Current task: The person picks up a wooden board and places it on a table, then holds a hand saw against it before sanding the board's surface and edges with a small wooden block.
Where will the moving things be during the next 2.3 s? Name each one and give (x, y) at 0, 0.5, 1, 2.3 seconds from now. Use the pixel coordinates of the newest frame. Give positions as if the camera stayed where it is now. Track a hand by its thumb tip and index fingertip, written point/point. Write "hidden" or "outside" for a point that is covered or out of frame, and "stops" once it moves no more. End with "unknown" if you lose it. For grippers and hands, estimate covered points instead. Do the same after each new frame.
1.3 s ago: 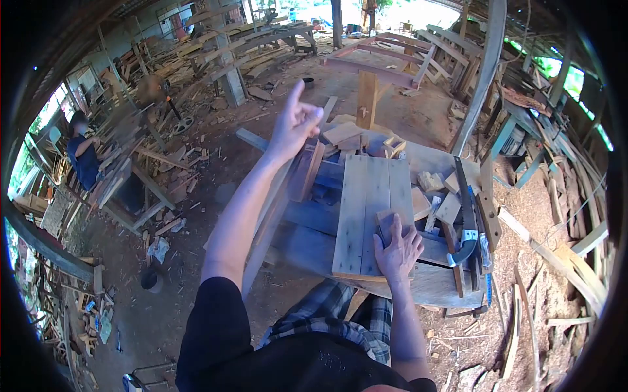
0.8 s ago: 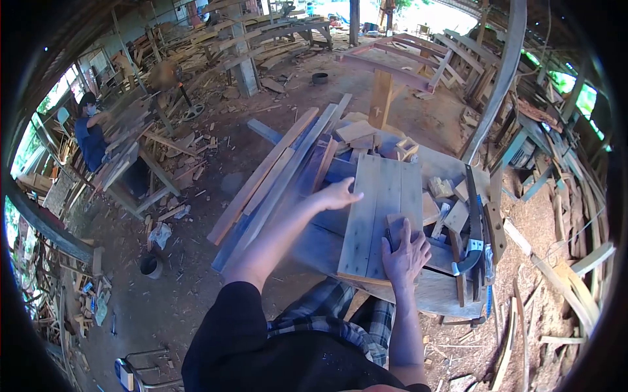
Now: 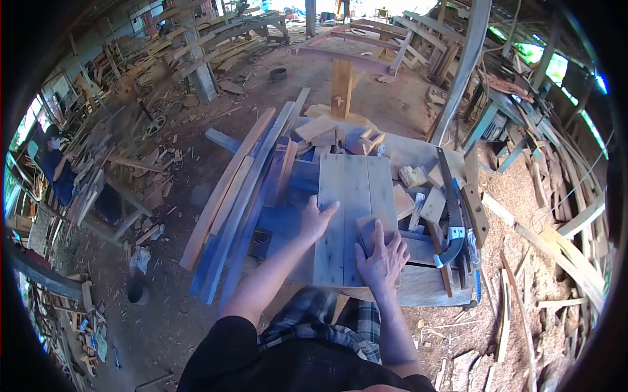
left hand: (338, 204)/(324, 201) (346, 211)/(322, 200) (335, 202)/(319, 194) (377, 317)/(400, 296)

